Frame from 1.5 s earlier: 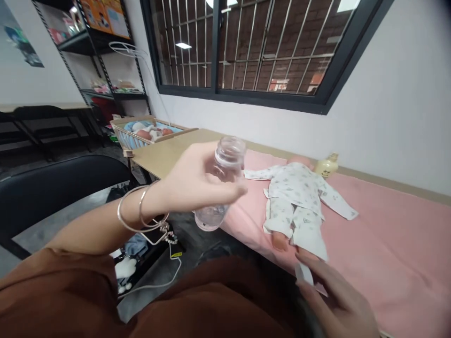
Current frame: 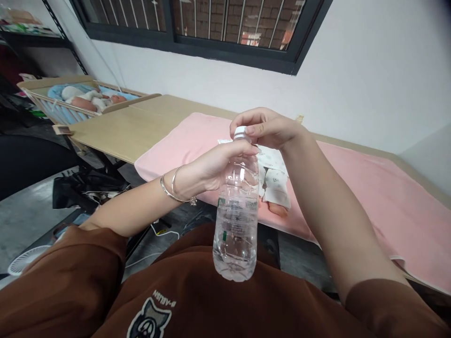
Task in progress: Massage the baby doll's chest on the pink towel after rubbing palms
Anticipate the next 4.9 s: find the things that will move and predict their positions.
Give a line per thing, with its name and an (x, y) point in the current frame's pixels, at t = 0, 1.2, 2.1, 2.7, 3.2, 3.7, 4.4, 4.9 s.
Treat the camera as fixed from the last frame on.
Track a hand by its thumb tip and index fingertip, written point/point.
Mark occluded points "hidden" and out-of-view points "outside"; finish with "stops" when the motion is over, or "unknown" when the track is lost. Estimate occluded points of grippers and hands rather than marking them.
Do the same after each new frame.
clear plastic water bottle: (237, 208) (236, 209) (222, 198) (222, 195) (215, 215) (215, 224) (214, 205) (215, 211)
white bottle cap: (241, 132) hidden hidden hidden (242, 153) (238, 168) hidden hidden
left hand: (260, 152)/(255, 160) (262, 159)/(252, 162) (249, 164)/(241, 162) (246, 166)/(240, 165) (242, 184)/(256, 185) (241, 187)/(254, 191) (246, 179)/(241, 175) (248, 192)/(241, 186)
right hand: (244, 135)/(233, 136) (226, 139)/(240, 137) (223, 135)/(236, 140) (220, 133)/(230, 147) (234, 138)/(238, 161) (226, 154)/(238, 179) (233, 147)/(239, 161) (226, 153)/(238, 166)

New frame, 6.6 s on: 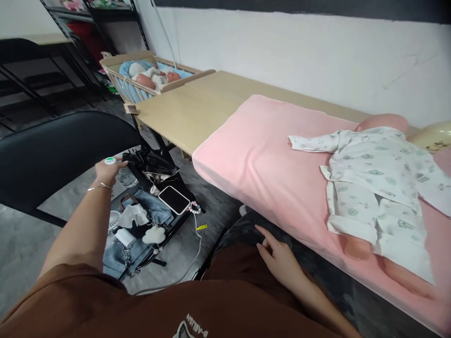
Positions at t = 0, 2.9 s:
left hand: (134, 156)/(123, 168) outside
right hand: (260, 243)/(255, 226) outside

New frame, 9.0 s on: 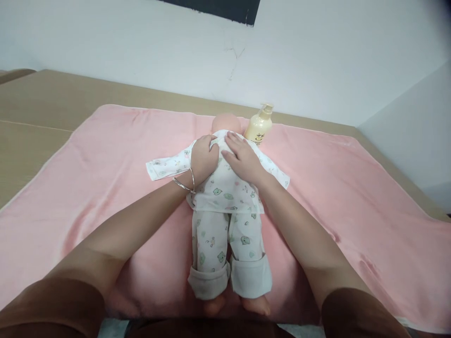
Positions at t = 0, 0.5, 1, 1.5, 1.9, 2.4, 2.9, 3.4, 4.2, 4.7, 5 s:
left hand: (214, 145)/(219, 140) (213, 145)/(218, 140) (213, 145)/(214, 136) (215, 144)/(218, 142) (224, 154)/(221, 153) (229, 152)/(221, 156) (227, 153)/(223, 153) (226, 157)/(221, 159) (217, 145)/(221, 148) stops
right hand: (223, 152)/(223, 138) (219, 161)/(220, 145) (229, 146)/(233, 139) (228, 154)/(230, 148) (231, 149)/(230, 150) (233, 145)/(232, 142) stops

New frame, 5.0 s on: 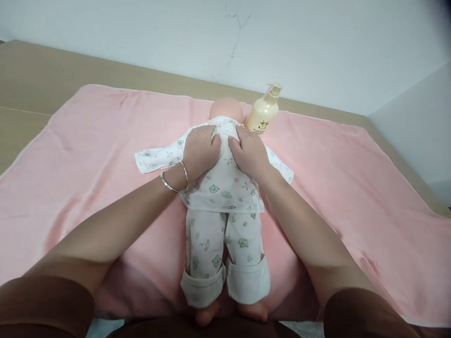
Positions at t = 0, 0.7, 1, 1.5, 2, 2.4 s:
left hand: (215, 135)/(219, 141) (216, 136)/(221, 140) (216, 135)/(221, 136) (218, 134)/(220, 139) (218, 135)/(219, 136) (226, 131)/(218, 135)
right hand: (231, 137)/(229, 134) (232, 137)/(230, 133) (231, 137)/(229, 134) (232, 134)/(231, 139) (239, 134)/(238, 144) (237, 143)/(242, 151)

